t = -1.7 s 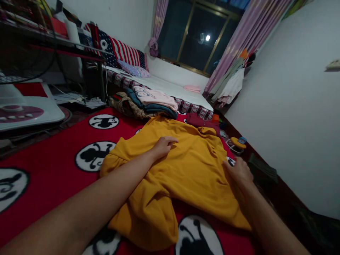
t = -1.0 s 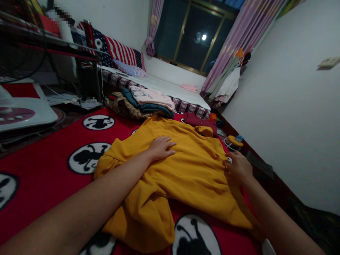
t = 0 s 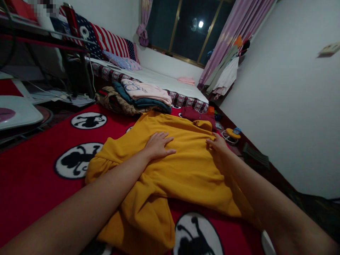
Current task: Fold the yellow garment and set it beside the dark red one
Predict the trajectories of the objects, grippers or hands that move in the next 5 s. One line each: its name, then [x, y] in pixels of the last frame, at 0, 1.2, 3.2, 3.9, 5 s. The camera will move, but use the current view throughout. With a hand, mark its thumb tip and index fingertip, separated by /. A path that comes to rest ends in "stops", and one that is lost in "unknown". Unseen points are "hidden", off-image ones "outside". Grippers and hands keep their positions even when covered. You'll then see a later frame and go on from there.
yellow garment: [170, 169] [177, 165] [177, 142] [175, 147] [175, 152]
left hand: [176, 152]/[173, 139] [168, 128]/[169, 131] [132, 135]/[123, 122] [125, 141]/[127, 127] [155, 130]/[157, 124]
right hand: [207, 140]/[209, 134] [153, 213]/[146, 209] [229, 167]/[237, 162] [250, 187]/[247, 185] [212, 153]/[211, 152]

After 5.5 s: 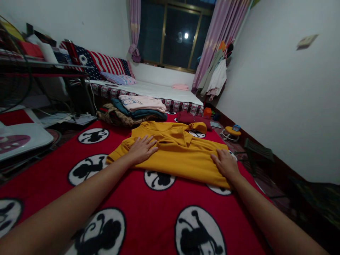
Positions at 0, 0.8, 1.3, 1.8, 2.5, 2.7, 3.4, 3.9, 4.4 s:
yellow garment: [174, 154] [175, 152] [174, 150] [175, 152] [175, 156] [174, 155] [175, 141] stops
left hand: [157, 149]/[157, 142] [132, 148]/[131, 138] [132, 149]/[130, 137] [139, 141]/[135, 133] [158, 132]/[153, 127] [158, 128]/[155, 125] [150, 141]/[150, 142] [136, 152]/[138, 148] [127, 154]/[133, 154]
right hand: [213, 156]/[216, 151] [230, 170]/[232, 163] [228, 170]/[228, 163] [220, 151]/[223, 147] [202, 143]/[204, 141] [203, 140]/[205, 139] [214, 151]/[212, 151] [224, 164]/[220, 161] [234, 171]/[226, 170]

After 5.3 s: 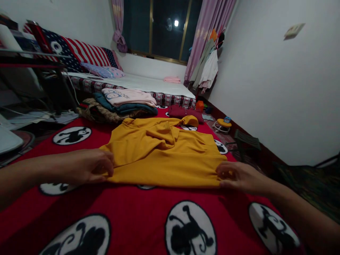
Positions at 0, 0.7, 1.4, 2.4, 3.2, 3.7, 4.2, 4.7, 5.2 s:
left hand: [107, 170]/[109, 168] [145, 174]/[155, 180] [141, 129]/[143, 129] [140, 130]/[142, 132] [138, 130]/[137, 131] [143, 142]/[139, 140] [120, 164]/[126, 165] [124, 159]/[122, 161] [150, 145]/[151, 136]
right hand: [224, 179]/[221, 179] [192, 147]/[192, 149] [179, 137]/[179, 136] [205, 116]/[205, 115] [180, 131]/[179, 126] [199, 121]/[199, 120] [217, 170]/[211, 167] [228, 160]/[230, 164] [230, 160]/[233, 159]

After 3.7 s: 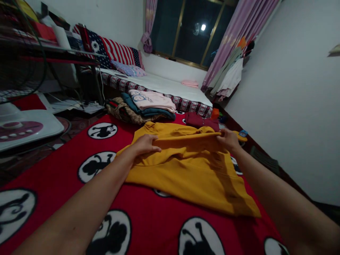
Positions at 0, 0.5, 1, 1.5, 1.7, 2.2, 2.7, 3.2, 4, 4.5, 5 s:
left hand: [162, 149]/[158, 145] [142, 166]/[146, 169] [147, 164]/[144, 165] [169, 153]/[170, 144] [180, 162]/[185, 149] [181, 153]/[178, 151] [167, 146]/[164, 144] [155, 166]/[163, 166] [168, 169]/[173, 160] [148, 157]/[147, 148] [124, 155]/[127, 161]
right hand: [218, 136]/[218, 135] [233, 192]/[226, 188] [247, 185]/[247, 189] [249, 185]/[252, 184] [251, 183]/[249, 180] [253, 192]/[249, 187] [242, 188]/[241, 187] [237, 185]/[233, 177] [207, 188]/[202, 173] [201, 169]/[199, 162] [177, 167]/[175, 154]

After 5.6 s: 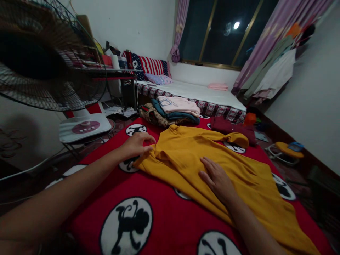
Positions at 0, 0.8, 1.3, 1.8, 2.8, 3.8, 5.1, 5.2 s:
yellow garment: [201, 166] [205, 168] [205, 168] [213, 166] [200, 173] [200, 174] [200, 179] [200, 180]
left hand: [153, 148]/[155, 144] [192, 167]/[195, 161] [194, 135]/[196, 135] unknown
right hand: [200, 171]/[200, 159] [200, 177]/[196, 167] [204, 170]/[199, 168] [209, 168]/[203, 169] [232, 153]/[231, 141] [252, 161]/[250, 152] [280, 176]/[279, 174] [270, 178]/[278, 177]

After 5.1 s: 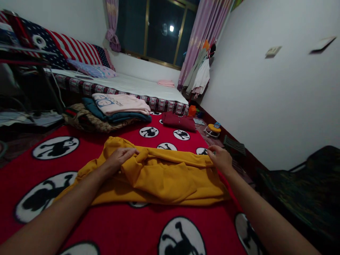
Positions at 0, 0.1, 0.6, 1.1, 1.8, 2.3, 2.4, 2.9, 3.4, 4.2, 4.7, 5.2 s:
left hand: [137, 150]/[139, 156] [141, 156]/[142, 158] [142, 159]/[143, 159] [130, 150]/[131, 153] [118, 152]/[122, 152] [127, 165]/[130, 159] [128, 163]/[130, 161] [116, 175]/[127, 165] [131, 175]/[134, 172] [129, 161]/[128, 159] [115, 155]/[120, 152] [92, 130]/[98, 131]
right hand: [208, 150]/[208, 149] [204, 154]/[208, 151] [188, 156]/[186, 148] [156, 165]/[154, 157] [164, 161]/[161, 165] unknown

